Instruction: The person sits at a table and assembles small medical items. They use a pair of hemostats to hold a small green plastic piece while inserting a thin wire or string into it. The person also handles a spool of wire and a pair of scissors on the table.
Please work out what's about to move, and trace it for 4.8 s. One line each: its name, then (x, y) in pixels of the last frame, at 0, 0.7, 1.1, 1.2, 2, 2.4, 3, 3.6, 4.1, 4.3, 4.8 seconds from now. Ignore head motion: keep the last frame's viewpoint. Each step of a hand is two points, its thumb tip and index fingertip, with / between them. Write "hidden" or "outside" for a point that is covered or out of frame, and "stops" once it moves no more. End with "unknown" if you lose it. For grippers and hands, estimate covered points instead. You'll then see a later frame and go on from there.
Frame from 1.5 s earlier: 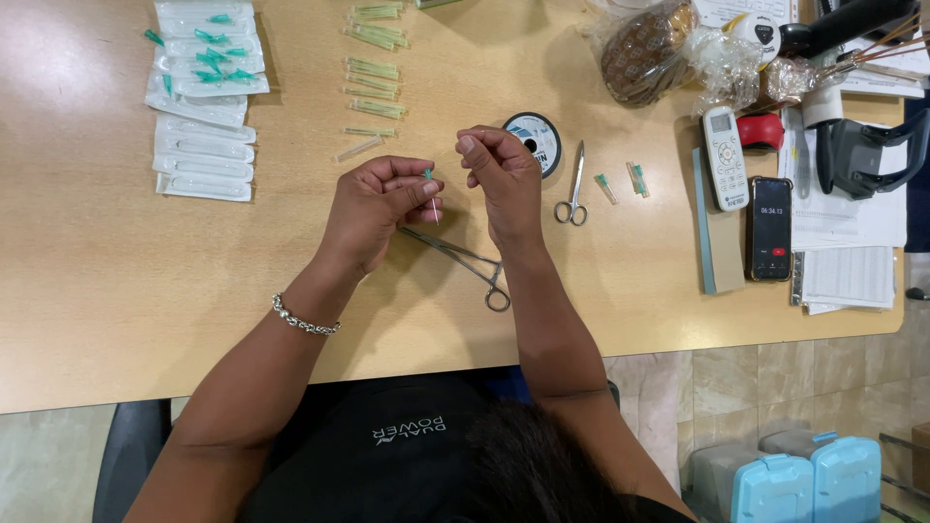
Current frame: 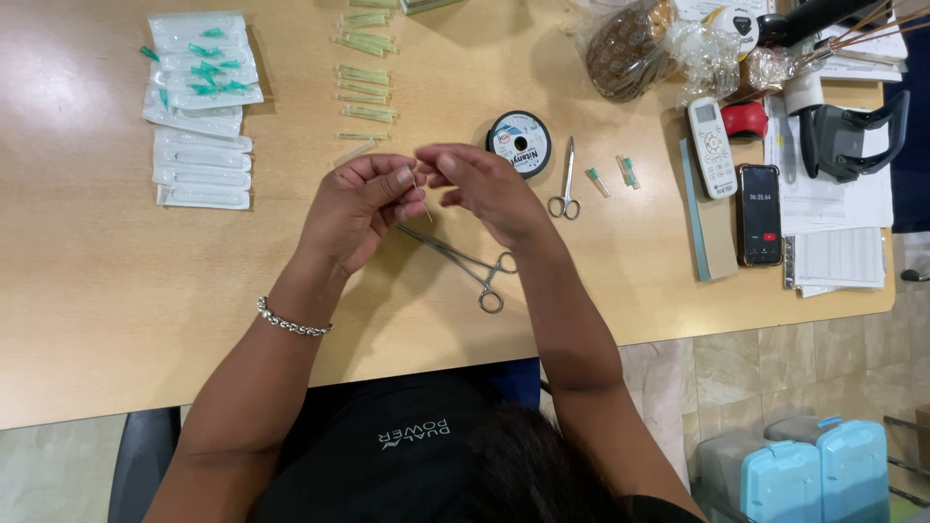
steel hemostats: (458, 259) (458, 259) (458, 259) (458, 259) (458, 259) (458, 259) (458, 259) (459, 254) (465, 256) (463, 256) (398, 228)
green plastic needle hub: (417, 177) hidden hidden hidden hidden hidden hidden hidden (355, 131) (344, 125) (334, 119)
thin metal needle: (427, 212) (424, 223) (423, 218) (423, 216) (420, 206) (419, 203) (418, 197) (392, 166) (369, 138) (359, 126) (360, 113)
left hand: (410, 171)/(409, 162) (419, 184)/(422, 174) (421, 183)/(417, 179) (421, 182)/(417, 178) (411, 177)/(401, 151) (414, 179)/(400, 149) (416, 178)/(402, 152) (379, 151)/(375, 136) (346, 130)/(340, 123) (338, 127)/(332, 120) (327, 123)/(323, 120)
right hand: (444, 160)/(424, 157) (409, 142)/(407, 123) (397, 167)/(404, 160) (400, 163)/(406, 158) (401, 161)/(408, 162) (403, 163)/(403, 164) (399, 155)/(399, 154) (484, 299)/(492, 263) (506, 312)/(515, 271) (508, 308)/(514, 281) (405, 317)/(399, 272)

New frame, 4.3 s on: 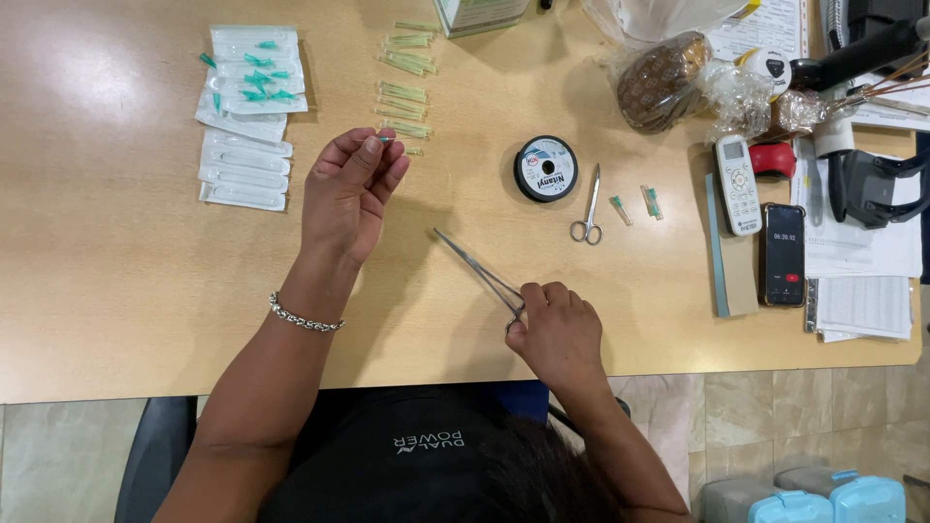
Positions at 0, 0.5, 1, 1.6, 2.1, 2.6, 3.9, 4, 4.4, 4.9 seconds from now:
steel hemostats: (482, 273) (423, 240) (409, 236) (416, 228) (424, 227) (425, 225) (425, 224) (430, 227) (434, 232) (440, 274)
green plastic needle hub: (381, 139) (372, 133) (370, 134) (385, 141) (394, 144) (397, 144) (402, 149) (403, 149) (405, 147) (371, 127)
thin metal needle: (395, 141) (397, 129) (397, 131) (410, 138) (418, 140) (421, 139) (417, 148) (428, 144) (423, 139) hidden
left hand: (375, 141)/(370, 134) (365, 136)/(362, 133) (363, 135)/(358, 132) (378, 142)/(373, 141) (389, 147)/(380, 146) (394, 143)/(396, 144) (397, 149)/(399, 156) (399, 149)/(403, 156) (400, 148)/(409, 150) (363, 131)/(376, 129)
right hand: (522, 328)/(530, 301) (423, 329)/(420, 284) (405, 320)/(414, 296) (408, 301)/(418, 289) (410, 294)/(430, 287) (407, 283)/(434, 283) (408, 278)/(443, 275) (413, 286)/(443, 285) (417, 304)/(438, 289) (484, 313)/(490, 287)

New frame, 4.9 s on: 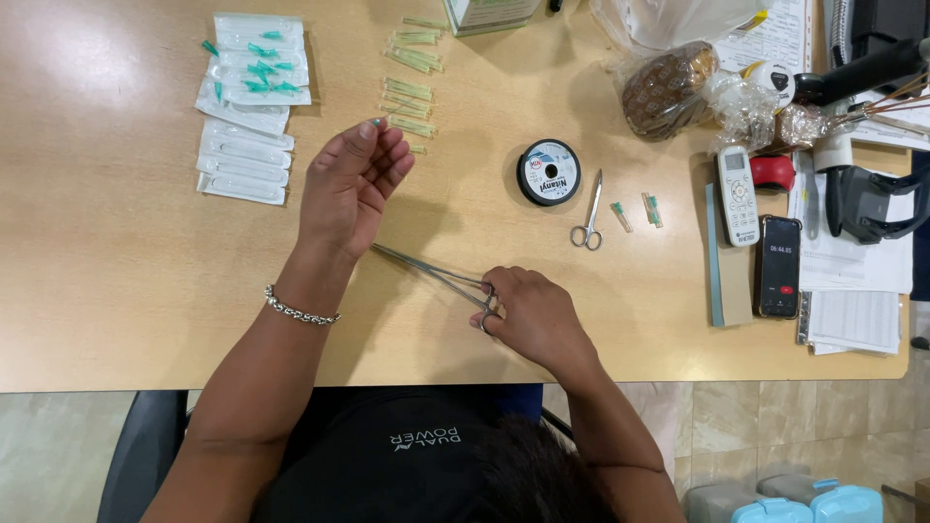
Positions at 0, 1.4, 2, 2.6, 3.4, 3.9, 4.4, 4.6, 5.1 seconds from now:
green plastic needle hub: (376, 123) (454, 195) (371, 161) (290, 129) stops
thin metal needle: hidden (551, 166) hidden hidden hidden (458, 209) (458, 212) stops
left hand: (368, 127)/(381, 126) (448, 191)/(453, 197) outside (427, 191)/(428, 183) (436, 221)/(436, 217) (456, 204)/(449, 199) (456, 214)/(453, 208) stops
right hand: (481, 315)/(488, 289) (530, 172)/(521, 181) (686, 157)/(684, 162) (460, 188)/(469, 188) (463, 216)/(466, 215) (467, 213)/(469, 211) (470, 185)/(459, 188) (465, 189)/(463, 194) (461, 197)/(464, 204)

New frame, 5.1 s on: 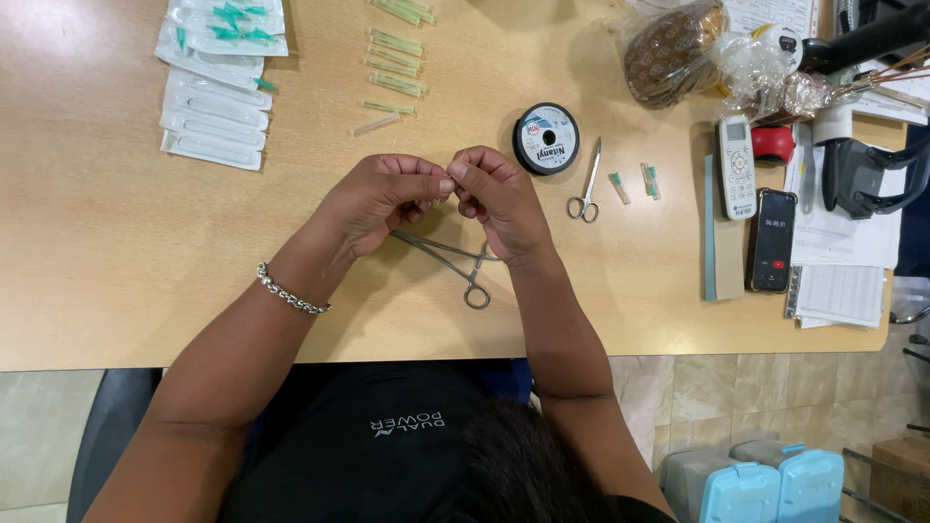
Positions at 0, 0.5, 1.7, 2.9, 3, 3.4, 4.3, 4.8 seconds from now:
thin metal needle: (452, 189) (452, 188) (451, 186) (454, 186) (454, 186) (454, 187) (453, 187) (434, 163)
left hand: (451, 188)/(447, 182) (452, 188)/(448, 182) (451, 190)/(451, 185) (451, 190)/(451, 187) (450, 190)/(451, 186) (450, 191)/(451, 186) (451, 191)/(452, 186) (437, 171)/(435, 168)
right hand: (455, 166)/(458, 173) (456, 164)/(460, 173) (464, 157)/(464, 162) (462, 162)/(463, 168) (461, 164)/(463, 169) (461, 165)/(464, 170) (465, 162)/(463, 167) (464, 268)/(469, 228)

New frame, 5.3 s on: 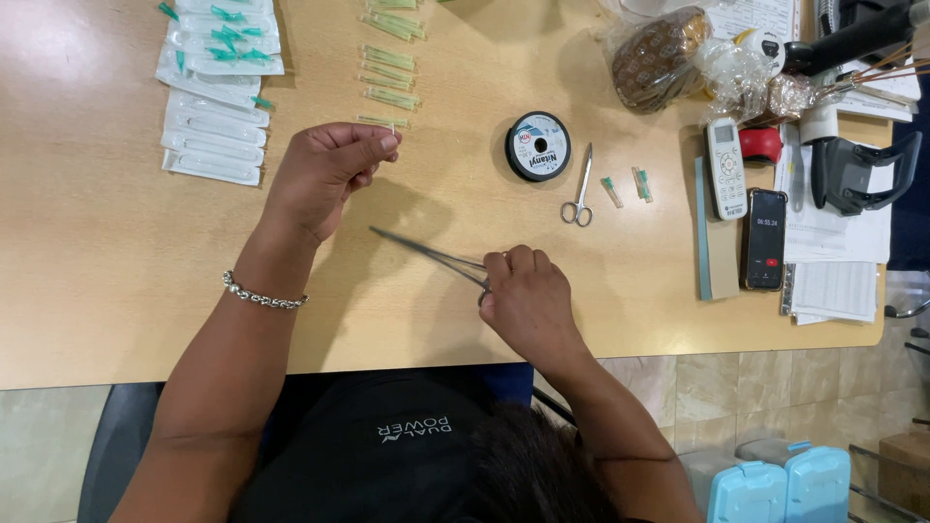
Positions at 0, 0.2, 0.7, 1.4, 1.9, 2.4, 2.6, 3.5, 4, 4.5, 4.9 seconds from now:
steel hemostats: (440, 257) (453, 245) (423, 176) (427, 190) (426, 187) (427, 187) (427, 188) (417, 211) (433, 199) stops
thin metal needle: (392, 131) (387, 124) (405, 134) (412, 149) (411, 148) (410, 147) (409, 148) (380, 119) (417, 153) stops
left hand: (396, 140)/(395, 138) (391, 134)/(388, 129) (408, 145)/(404, 137) (410, 161)/(411, 152) (403, 163)/(406, 150) (400, 160)/(403, 146) (401, 162)/(404, 150) (384, 127)/(387, 123) (412, 158)/(414, 154) (415, 165)/(416, 157) (414, 166)/(416, 158)
right hand: (497, 299)/(496, 261) (491, 290)/(501, 261) (476, 237)/(409, 249) (497, 249)/(424, 263) (485, 242)/(437, 268) (461, 240)/(448, 268) (462, 237)/(445, 267) (475, 261)/(418, 289) (495, 244)/(426, 273) (504, 231)/(437, 271) (503, 231)/(439, 272)

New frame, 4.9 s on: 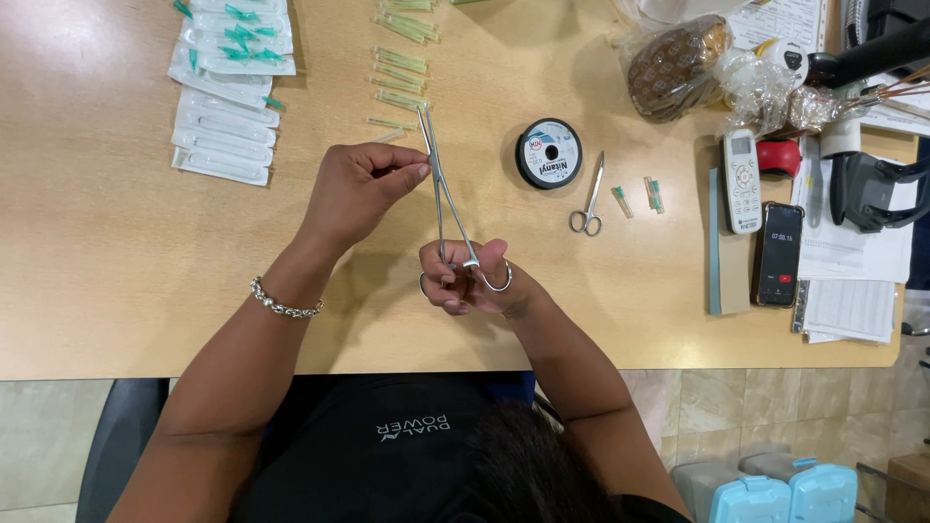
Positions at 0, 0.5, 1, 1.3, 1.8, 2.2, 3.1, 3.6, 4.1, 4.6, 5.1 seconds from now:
steel hemostats: (446, 205) (443, 203) (468, 205) (470, 223) (466, 224) (461, 222) (450, 220) stops
thin metal needle: (430, 160) (427, 159) (407, 138) (404, 137) (409, 146) (417, 166) (407, 166) (405, 166) stops
left hand: (426, 170)/(428, 163) (420, 169)/(423, 160) (408, 146)/(410, 139) (407, 148)/(405, 139) (410, 161)/(409, 153) (415, 178)/(416, 169) (404, 176)/(407, 166) (398, 175)/(403, 165) stops
right hand: (513, 240)/(447, 277) (499, 241)/(456, 278) (478, 288)/(470, 267) (477, 305)/(503, 276) (474, 305)/(497, 279) (468, 300)/(495, 277) (453, 293)/(486, 281) (449, 301)/(480, 280) (449, 296)/(479, 281) (447, 289)/(479, 278) (446, 299)/(477, 282)

